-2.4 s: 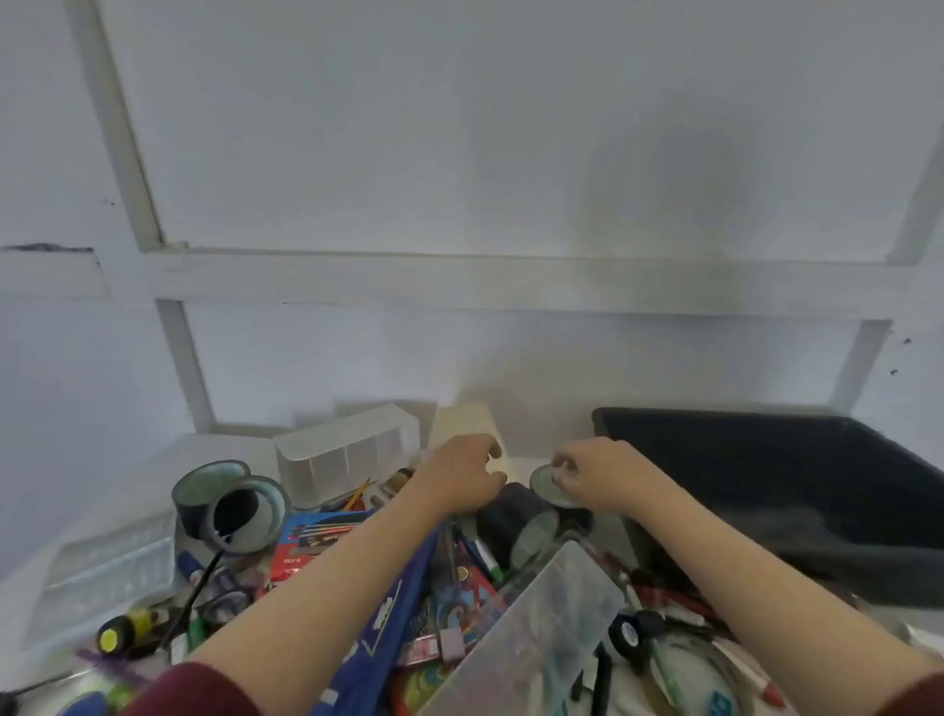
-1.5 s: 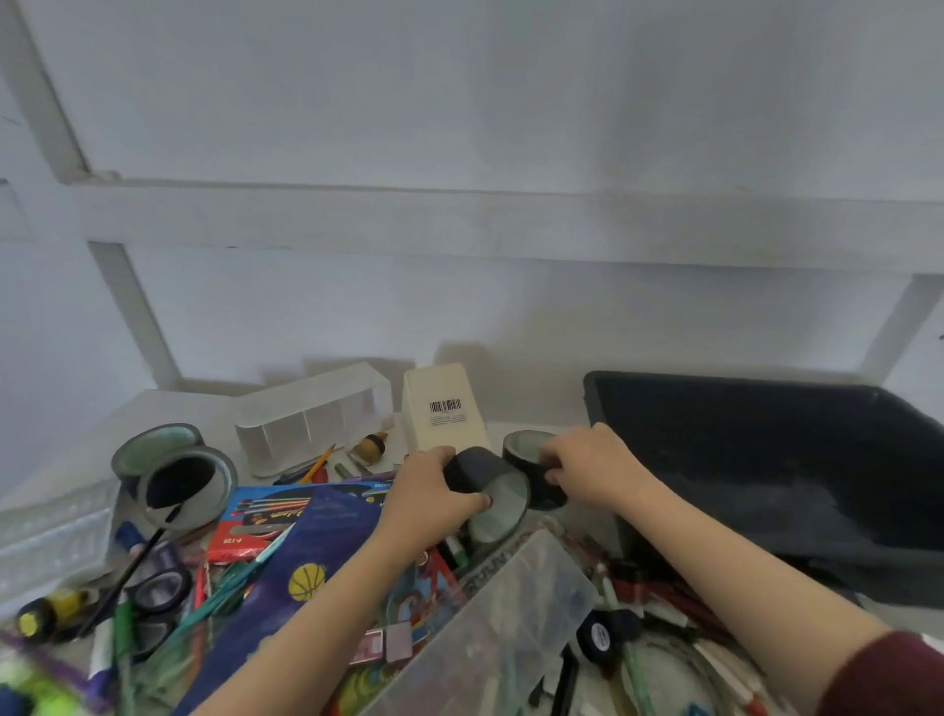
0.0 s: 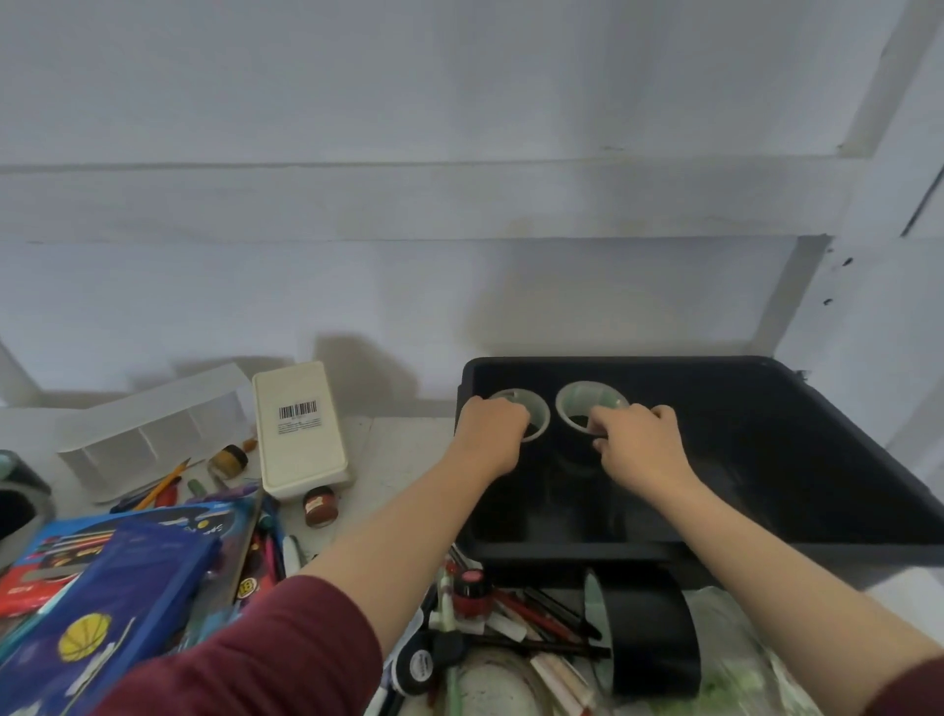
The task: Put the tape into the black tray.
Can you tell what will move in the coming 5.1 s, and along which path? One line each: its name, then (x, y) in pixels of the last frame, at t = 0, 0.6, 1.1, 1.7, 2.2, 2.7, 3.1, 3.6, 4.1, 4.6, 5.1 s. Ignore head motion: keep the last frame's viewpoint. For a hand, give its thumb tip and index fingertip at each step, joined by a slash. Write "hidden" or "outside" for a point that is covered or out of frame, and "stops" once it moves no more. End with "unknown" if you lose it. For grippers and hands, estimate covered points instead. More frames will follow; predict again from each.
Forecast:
wide black tape roll: (643, 632) (643, 632) (643, 632) (642, 643) (646, 650) (647, 527) (652, 398) (662, 424) stops
narrow yellow tape roll: (499, 688) (499, 688) (499, 688) (499, 688) outside (530, 695) (542, 515) (602, 459) (599, 469) (652, 490) (663, 493)
left hand: (512, 430)/(516, 428) (511, 425)/(518, 424) (533, 434)/(555, 414) (520, 676)/(535, 678) outside (542, 691)/(549, 707) (537, 492)/(576, 486) (601, 480)/(617, 460) (590, 491)/(619, 481) (628, 479)/(654, 470) (580, 478)/(601, 470)
right hand: (598, 429)/(590, 427) (608, 431)/(593, 422) (588, 443)/(571, 400) (618, 644)/(566, 633) (637, 676)/(630, 676) (673, 510)/(636, 515) (698, 421)/(690, 408) (697, 439)/(693, 417) (660, 418)/(640, 412) (681, 497)/(668, 490) (695, 522)/(688, 515)

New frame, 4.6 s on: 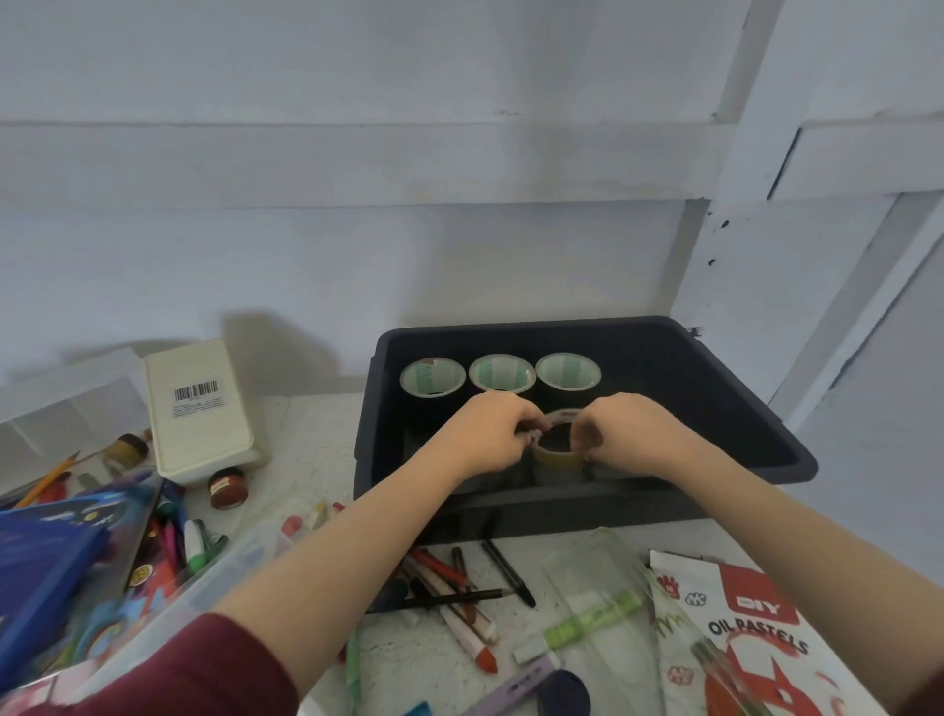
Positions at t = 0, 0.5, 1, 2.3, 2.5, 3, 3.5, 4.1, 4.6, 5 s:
narrow yellow tape roll: (562, 444) (574, 447) (574, 447) hidden hidden (583, 455) stops
wide black tape roll: hidden hidden hidden outside outside outside (156, 361) (375, 435) (397, 445) (394, 449)
wide black tape roll: outside outside outside outside outside (29, 446) (405, 385) (522, 410) (511, 424) (503, 434)
left hand: (529, 433)/(553, 423) (484, 436)/(506, 428) (452, 416)/(475, 406) outside outside outside (306, 350)/(316, 325) (414, 440)/(433, 429) (411, 443)/(421, 439) (430, 452)/(430, 454)
right hand: (577, 445)/(567, 441) (592, 468)/(586, 463) (574, 461)/(570, 457) outside outside outside (401, 390)/(396, 383) (537, 411)/(530, 403) (522, 437)/(514, 431) (516, 444)/(509, 445)

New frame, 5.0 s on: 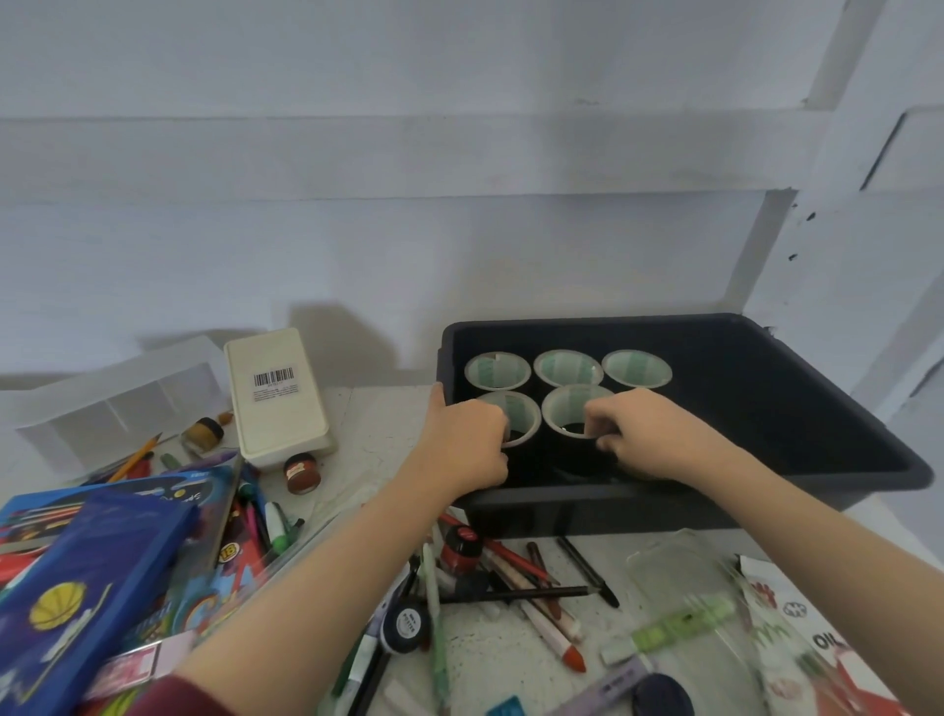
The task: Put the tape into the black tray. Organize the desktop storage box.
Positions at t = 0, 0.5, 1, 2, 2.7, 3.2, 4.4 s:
wide black tape roll: (497, 378) (497, 378) (497, 378) (497, 378) (504, 376) (506, 376) (476, 378)
wide black tape roll: (636, 376) (636, 376) (636, 376) (636, 376) (633, 381) (637, 380) (581, 378)
left hand: (505, 444)/(505, 447) (528, 441)/(526, 425) (571, 441)/(590, 434) (560, 387)/(576, 376) (485, 385)/(488, 389) (496, 380)/(496, 376) (176, 458)/(214, 412)
right hand: (595, 439)/(588, 439) (617, 415)/(594, 398) (661, 470)/(657, 470) (651, 424)/(651, 427) (666, 396)/(651, 364) (649, 397)/(649, 354) (218, 428)/(296, 365)

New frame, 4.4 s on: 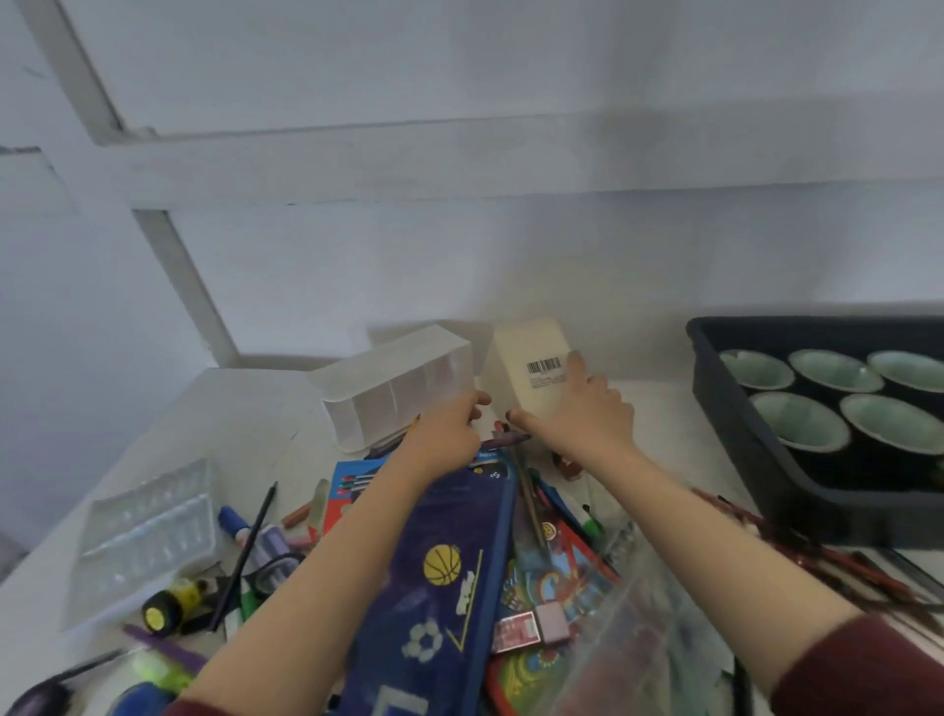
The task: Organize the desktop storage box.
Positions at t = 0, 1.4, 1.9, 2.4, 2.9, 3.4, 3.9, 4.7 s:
cream desk organizer: (537, 376) (554, 357) (556, 368) (548, 373) stops
translucent white desk organizer: (394, 385) (394, 385) (394, 385) (394, 385) (402, 381) (393, 371) (379, 341) (378, 324)
left hand: (468, 436)/(487, 395) (517, 345)/(519, 359) (515, 368)/(521, 378) (482, 343)/(471, 335) (390, 358)/(375, 372) (351, 340)/(347, 360) (362, 317)/(375, 323) (347, 356)/(354, 369)
right hand: (511, 410)/(569, 354) (590, 376)/(574, 348) (596, 390)/(577, 367) (566, 361)/(572, 327) (459, 386)/(451, 360) (459, 401)/(456, 404) (434, 317)/(424, 329) (432, 378)/(437, 362)

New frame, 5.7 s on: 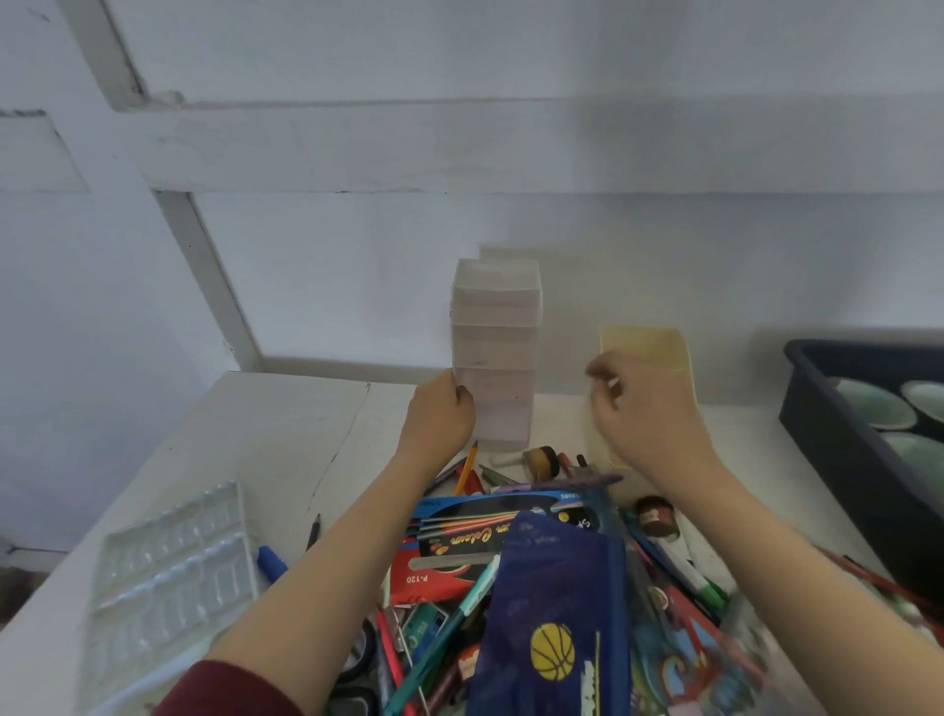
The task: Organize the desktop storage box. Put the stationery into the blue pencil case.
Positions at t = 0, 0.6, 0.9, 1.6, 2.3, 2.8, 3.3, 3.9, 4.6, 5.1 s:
cream desk organizer: (646, 396) (639, 406) (621, 397) stops
translucent white desk organizer: (496, 354) (516, 360) stops
blue sports-print pencil case: (553, 642) (553, 642) (553, 642) (553, 642) (553, 642) outside (528, 697) (882, 615) outside outside
left hand: (459, 380)/(473, 398) (484, 386)/(493, 397) (489, 385)/(496, 394) (489, 390)/(499, 393) (484, 468)/(515, 435) (490, 536)/(521, 515) (555, 509)/(553, 451) (794, 671)/(834, 601) outside/(796, 602) outside
right hand: (601, 375)/(587, 361) (668, 396)/(662, 404) (659, 388)/(648, 391) (654, 396)/(644, 398) (647, 431)/(633, 403) (607, 632)/(620, 643) (620, 604)/(632, 499) outside outside outside

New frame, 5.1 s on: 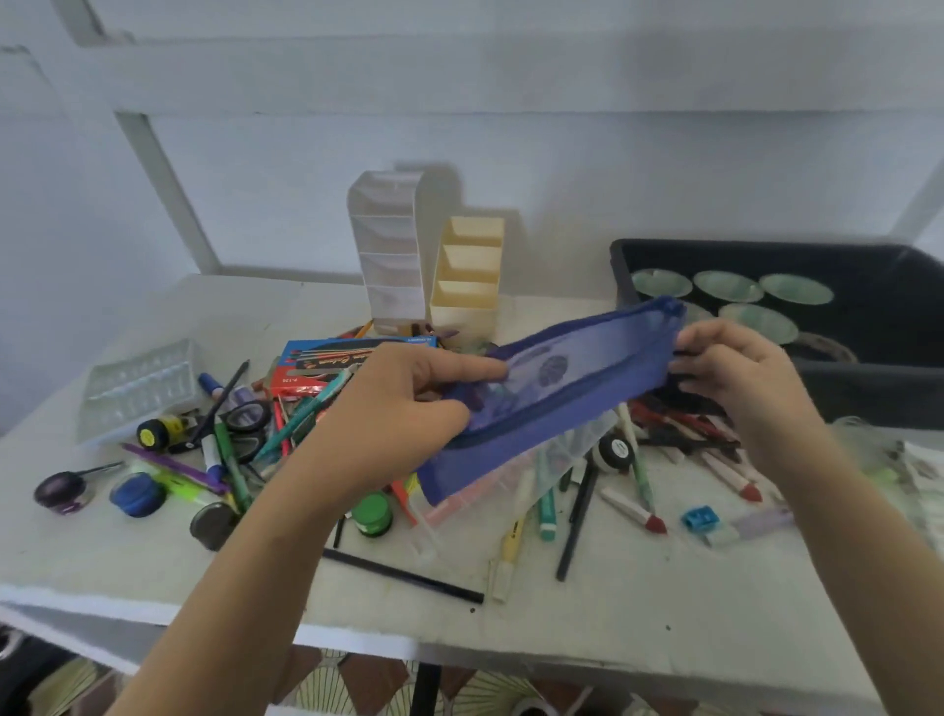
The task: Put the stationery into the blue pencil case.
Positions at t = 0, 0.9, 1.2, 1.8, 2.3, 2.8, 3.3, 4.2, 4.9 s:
blue sports-print pencil case: (543, 396) (657, 575) (647, 575) (648, 572) (647, 572) (646, 573) (640, 567) (615, 580) (467, 449)
green and white pen: (636, 458) (673, 412) (674, 483) (712, 622) (712, 622) (712, 622) (712, 622) (712, 622) hidden
small blue pencil sharpener: (701, 520) (701, 520) (705, 519) (716, 517) (751, 534) (747, 633) (747, 633) (747, 633) hidden
small black eraser: hidden (663, 474) (663, 474) (663, 474) (663, 474) (659, 471) (678, 452) (732, 598) hidden
left hand: (459, 412)/(525, 371) (579, 610)/(654, 548) (579, 591)/(667, 542) (580, 594)/(658, 555) (590, 591)/(658, 542) (585, 587)/(656, 546) (586, 579)/(653, 537) (565, 586)/(653, 543) (366, 435)/(454, 430)
right hand: (690, 361)/(668, 350) (671, 437)/(683, 458) (708, 542)/(707, 539) (703, 518)/(694, 501) (715, 529)/(706, 518) (660, 479)/(636, 449) (670, 456)/(671, 435) (731, 604)/(687, 595) (568, 417)/(562, 422)

